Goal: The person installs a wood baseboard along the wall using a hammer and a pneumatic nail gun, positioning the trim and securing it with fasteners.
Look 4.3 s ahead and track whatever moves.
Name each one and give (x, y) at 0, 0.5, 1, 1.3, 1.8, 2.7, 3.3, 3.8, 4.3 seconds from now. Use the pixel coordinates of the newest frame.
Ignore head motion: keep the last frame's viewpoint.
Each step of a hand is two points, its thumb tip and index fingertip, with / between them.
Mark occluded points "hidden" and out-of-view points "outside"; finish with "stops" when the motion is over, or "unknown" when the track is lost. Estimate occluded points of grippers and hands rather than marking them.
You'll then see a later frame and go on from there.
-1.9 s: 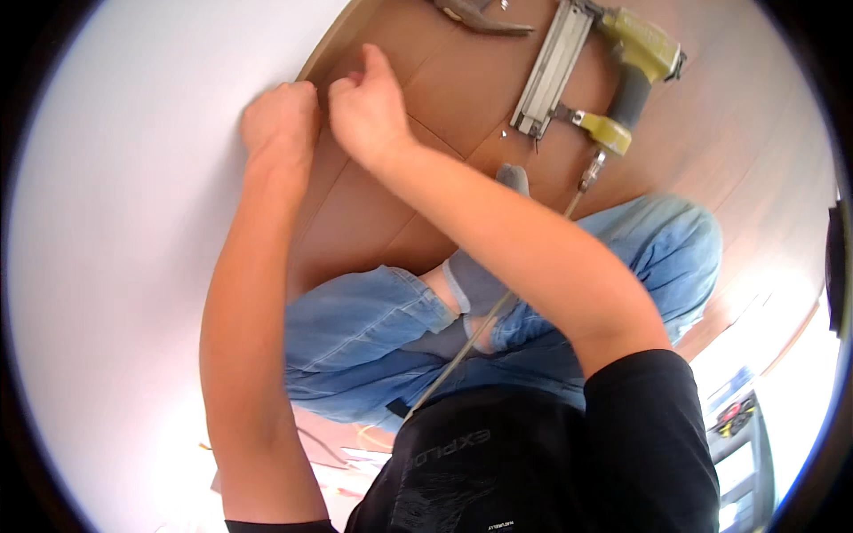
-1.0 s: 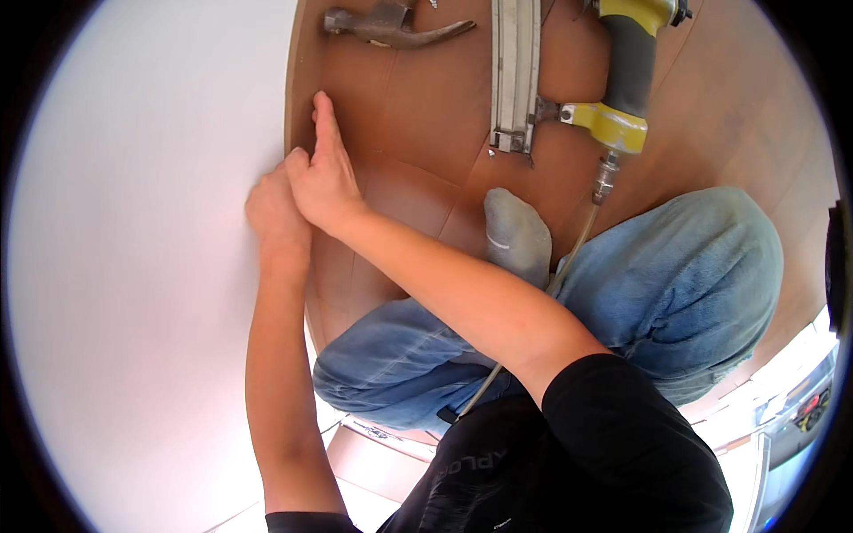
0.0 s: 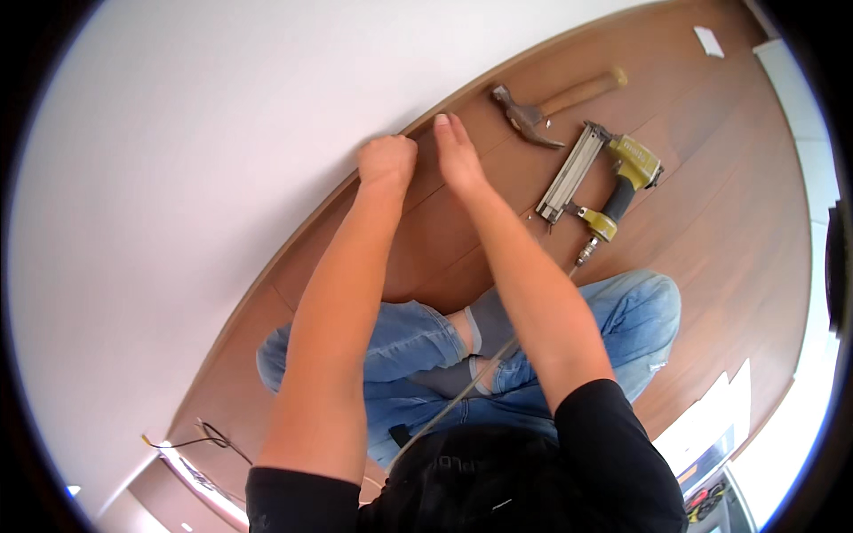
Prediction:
left hand: (396, 155)/(397, 159) (411, 249)/(399, 239) (425, 264)/(419, 257) (425, 270)/(419, 265) (417, 258)/(415, 257) (403, 242)/(405, 248) (406, 238)/(406, 250) (407, 239)/(406, 250) (407, 235)/(410, 244)
right hand: (438, 123)/(452, 120) (663, 292)/(677, 266) (637, 291)/(631, 270) (636, 297)/(630, 280) stops

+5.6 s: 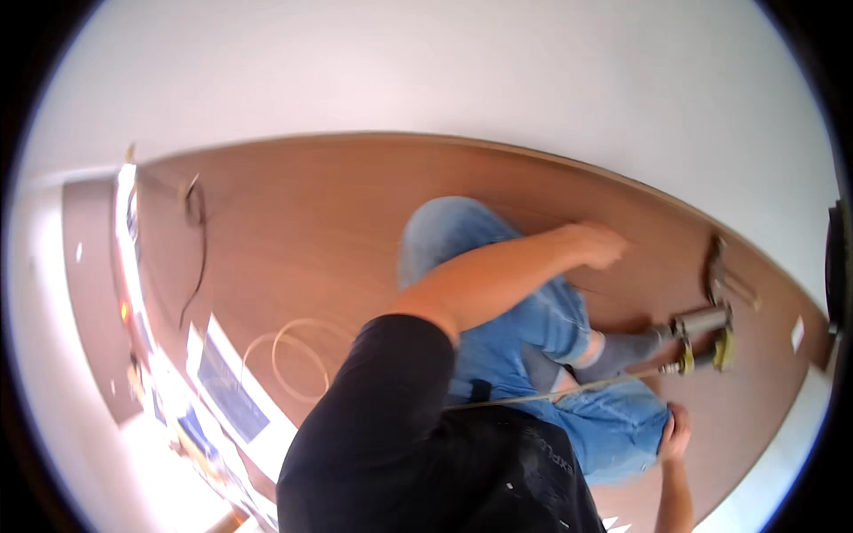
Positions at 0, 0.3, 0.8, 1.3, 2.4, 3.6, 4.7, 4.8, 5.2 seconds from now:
claw hammer with wooden handle: (725, 277) (725, 277) (725, 277) (725, 277) (725, 277) (725, 277) (734, 297) (733, 294) (751, 378)
yellow pneumatic nail gun: (702, 338) (702, 338) (702, 338) (702, 338) (702, 338) (706, 326) (738, 359) stops
left hand: (608, 260)/(604, 257) (599, 248)/(595, 245) (624, 232)/(627, 227) (664, 216)/(665, 215) (629, 213)/(638, 200) (585, 271)/(595, 259) (692, 288)/(700, 283) stops
right hand: (670, 415)/(669, 405) (671, 409)/(673, 398) (667, 416)/(671, 406) (673, 417)/(677, 406) (676, 414)/(677, 407) (702, 329)/(702, 331) (729, 361)/(727, 358) stops

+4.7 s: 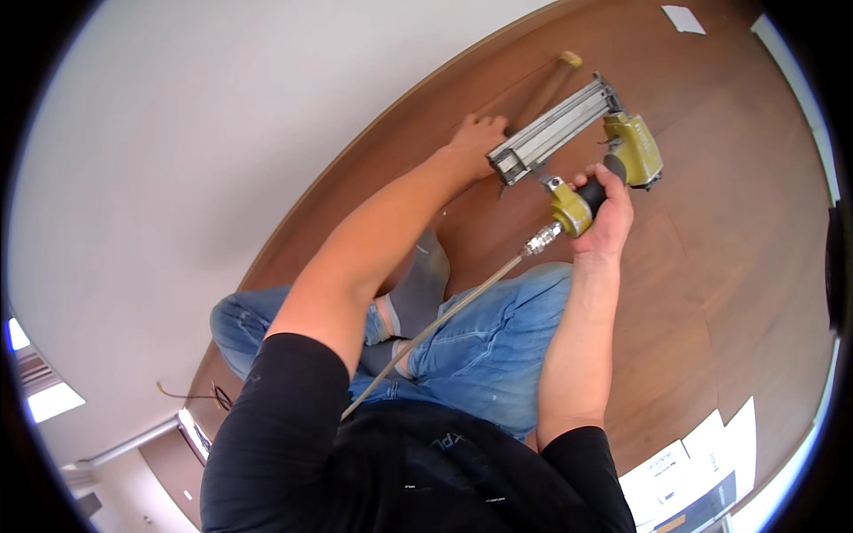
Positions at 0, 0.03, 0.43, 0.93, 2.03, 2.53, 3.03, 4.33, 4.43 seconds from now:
claw hammer with wooden handle: (536, 104) (534, 104) (679, 143) stops
yellow pneumatic nail gun: (590, 152) (585, 151) (591, 146) (567, 141) (561, 147) stops
left hand: (497, 153)/(508, 137) (505, 153)/(514, 135) (471, 160)/(479, 138) (296, 191)/(310, 202) (328, 178)/(331, 194) stops
right hand: (594, 167)/(596, 165) (594, 168)/(597, 166) (601, 157)/(607, 155) (583, 138)/(583, 145) (567, 148)/(571, 145) (562, 150)/(567, 147) stops

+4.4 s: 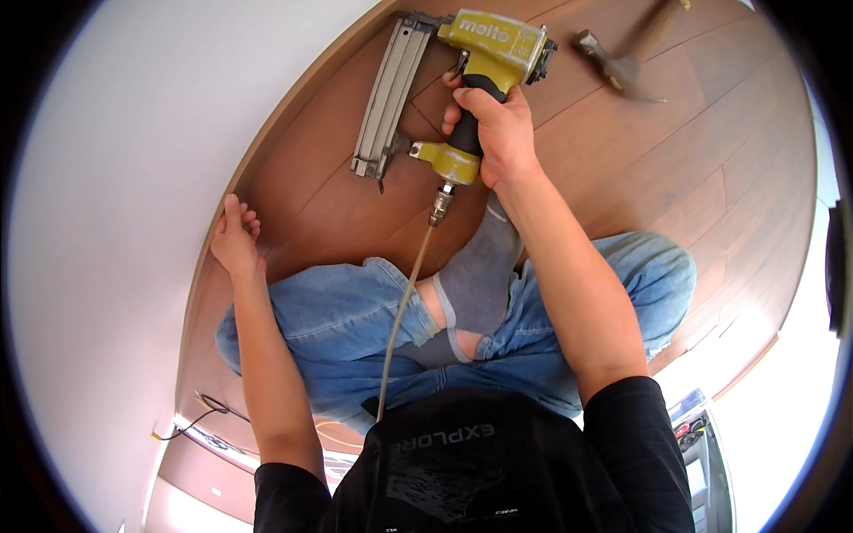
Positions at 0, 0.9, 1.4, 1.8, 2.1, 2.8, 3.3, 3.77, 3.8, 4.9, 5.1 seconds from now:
claw hammer with wooden handle: (636, 53) (636, 53) (636, 53) (636, 53) (636, 53) (636, 53) (636, 53) (636, 53) (636, 53) (636, 53) (619, 35)
yellow pneumatic nail gun: (456, 89) (460, 94) (461, 94) (461, 94) (461, 95) (487, 96) (503, 77) (637, 142) (637, 138) (633, 167) (633, 167)
left hand: (232, 194)/(244, 205) (232, 200)/(243, 211) (231, 200)/(242, 210) (231, 200)/(242, 209) (233, 199)/(243, 211) (233, 195)/(247, 205) (218, 185)/(237, 193) (229, 188)/(249, 192) (228, 189)/(248, 193) (264, 205)/(232, 180) (267, 214)/(235, 181)
right hand: (458, 91)/(465, 81) (461, 96)/(465, 81) (462, 94)/(462, 83) (463, 95)/(463, 82) (462, 96)/(462, 83) (495, 99)/(504, 92) (522, 68)/(527, 70) (652, 145)/(646, 146) (653, 144)/(647, 145) (649, 37)/(616, 5) (630, 40)/(621, 26)

